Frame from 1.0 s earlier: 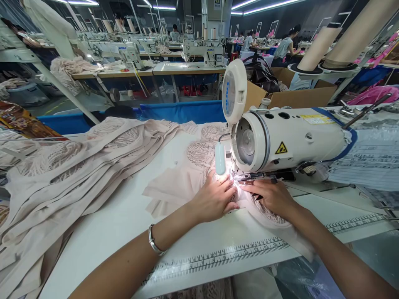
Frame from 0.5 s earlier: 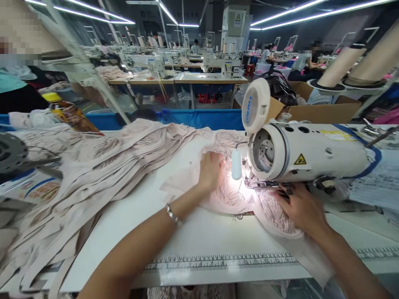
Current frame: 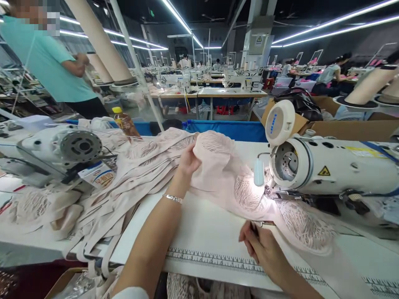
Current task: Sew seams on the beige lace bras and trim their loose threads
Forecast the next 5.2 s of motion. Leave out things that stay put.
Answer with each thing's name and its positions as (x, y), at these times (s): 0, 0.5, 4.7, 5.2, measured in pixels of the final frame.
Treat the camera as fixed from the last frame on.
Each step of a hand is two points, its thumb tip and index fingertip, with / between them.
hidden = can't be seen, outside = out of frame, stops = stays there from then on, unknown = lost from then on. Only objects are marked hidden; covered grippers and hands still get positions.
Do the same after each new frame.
beige lace bra: (213, 158) (205, 164) outside outside
red thread snips with black blades: (254, 230) (228, 187) hidden hidden
left hand: (201, 138)/(210, 140) (195, 145)/(198, 137) outside outside
right hand: (244, 222)/(241, 239) (230, 173)/(230, 180) unknown

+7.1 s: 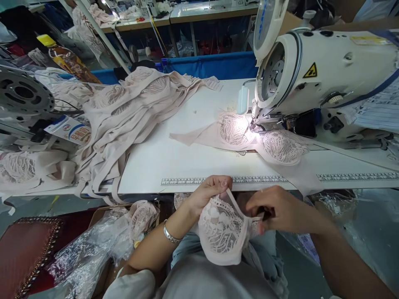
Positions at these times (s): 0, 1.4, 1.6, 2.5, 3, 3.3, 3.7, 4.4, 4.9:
beige lace bra: (236, 230) (262, 241) (263, 242) (250, 236) (254, 243) (253, 243) (253, 243) (246, 235) (260, 224)
red thread snips with black blades: (265, 213) (288, 228) (287, 227) (282, 217) (284, 212) (284, 212) (284, 214) (279, 225) (289, 243)
left hand: (229, 179)/(220, 193) (260, 224)/(258, 227) (261, 222)/(256, 227) (251, 229)/(241, 222) (241, 233)/(222, 209) (237, 242)/(223, 213) (238, 241)/(224, 215) (250, 215)/(241, 203) (260, 235)/(265, 221)
right hand: (256, 229)/(255, 220) (265, 223)/(271, 238) (266, 221)/(275, 240) (269, 233)/(282, 230) (280, 230)/(290, 226) (280, 231)/(289, 230) (278, 233)/(290, 232) (261, 236)/(265, 240) (263, 227)/(264, 238)

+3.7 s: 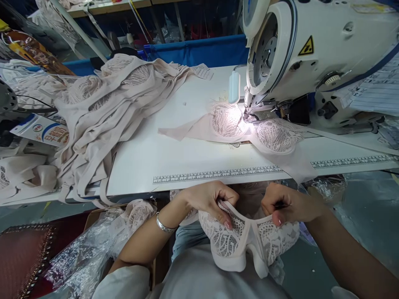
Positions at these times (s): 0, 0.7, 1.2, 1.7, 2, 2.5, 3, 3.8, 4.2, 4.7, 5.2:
beige lace bra: (248, 237) (241, 229) (256, 216) (249, 210) (243, 217) (242, 208) (241, 207) (259, 217) (261, 216) (260, 220) (257, 218)
red thread snips with black blades: (279, 205) (274, 216) (284, 233) (271, 225) (292, 230) (301, 218) (304, 215) (295, 217) (299, 211) (288, 213) hidden
left hand: (234, 236)/(218, 210) (245, 208)/(235, 196) (256, 227)/(260, 213) (244, 208)/(246, 207) (233, 198)/(229, 195) (224, 190)/(223, 191) (220, 186)/(219, 188) (259, 202)/(253, 210) (259, 204)/(250, 211) (264, 206)/(262, 206) (267, 198)/(261, 204)
right hand: (273, 225)/(285, 222) (257, 229)/(260, 232) (258, 220)/(260, 230) (270, 208)/(258, 209) (270, 224)/(275, 237) (281, 206)/(287, 217) (281, 203)/(284, 204) (269, 209)/(275, 208) (277, 200)/(279, 211) (269, 201)/(273, 203) (269, 195)/(258, 201)

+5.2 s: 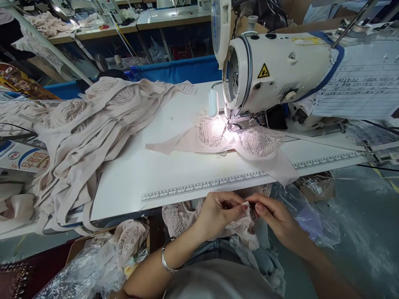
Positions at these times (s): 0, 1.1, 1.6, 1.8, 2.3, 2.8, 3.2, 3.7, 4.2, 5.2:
beige lace bra: (244, 226) (247, 215) (245, 216) (240, 212) (234, 225) (175, 224) (186, 169) (196, 216) (187, 218) (198, 174)
red thread snips with black blades: hidden (321, 215) (329, 205) (309, 195) (257, 237) (272, 182) (219, 192) (286, 187) (301, 200) (256, 186)
left hand: (252, 205)/(248, 211) (219, 213)/(224, 214) (215, 210)/(212, 200) (219, 211)/(214, 204) (232, 232)/(231, 225) (154, 180)/(153, 187) (188, 195)/(180, 177) (149, 207)/(152, 214) (122, 208)/(122, 220) (155, 196)/(161, 187)
right hand: (254, 202)/(246, 208) (292, 205)/(289, 209) (303, 188)/(303, 195) (283, 187)/(286, 185) (245, 218)/(239, 227) (249, 175)/(253, 187) (217, 188)/(217, 178) (259, 190)/(257, 185) (272, 201)/(269, 203) (251, 175)/(234, 172)

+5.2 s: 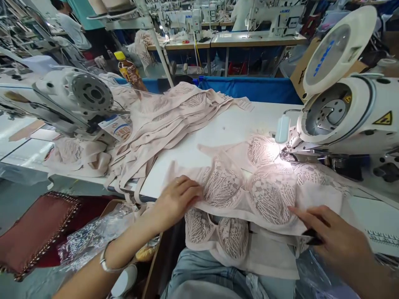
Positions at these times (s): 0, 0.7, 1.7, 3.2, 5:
beige lace bra: (244, 194) (244, 204) (243, 205) (243, 206) hidden
red thread snips with black blades: (314, 238) (269, 224) (266, 230) (265, 230) hidden
left hand: (202, 198)/(207, 191) (226, 197)/(235, 188) (225, 196)/(236, 186) (223, 195)/(232, 185) unknown
right hand: (307, 220)/(284, 207) (267, 196)/(250, 188) (266, 198)/(250, 187) (270, 199)/(254, 184) (319, 153)/(324, 151)

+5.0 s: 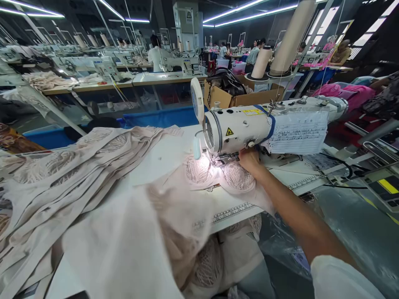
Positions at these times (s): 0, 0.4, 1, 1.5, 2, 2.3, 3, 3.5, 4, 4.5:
beige lace bra: hidden hidden (184, 259) outside (226, 298) (228, 281) (228, 250) stops
thin brass-handled tool: hidden hidden (240, 270) (250, 293) (253, 212) (263, 159) (278, 170) stops
right hand: (233, 153)/(236, 150) (232, 154)/(233, 150) (222, 281)/(233, 289) outside/(234, 289) (250, 219)/(249, 218) (265, 164)/(260, 159) (247, 164)/(242, 163) (232, 163)/(231, 165) (229, 170)/(217, 170) (226, 172)/(215, 169)

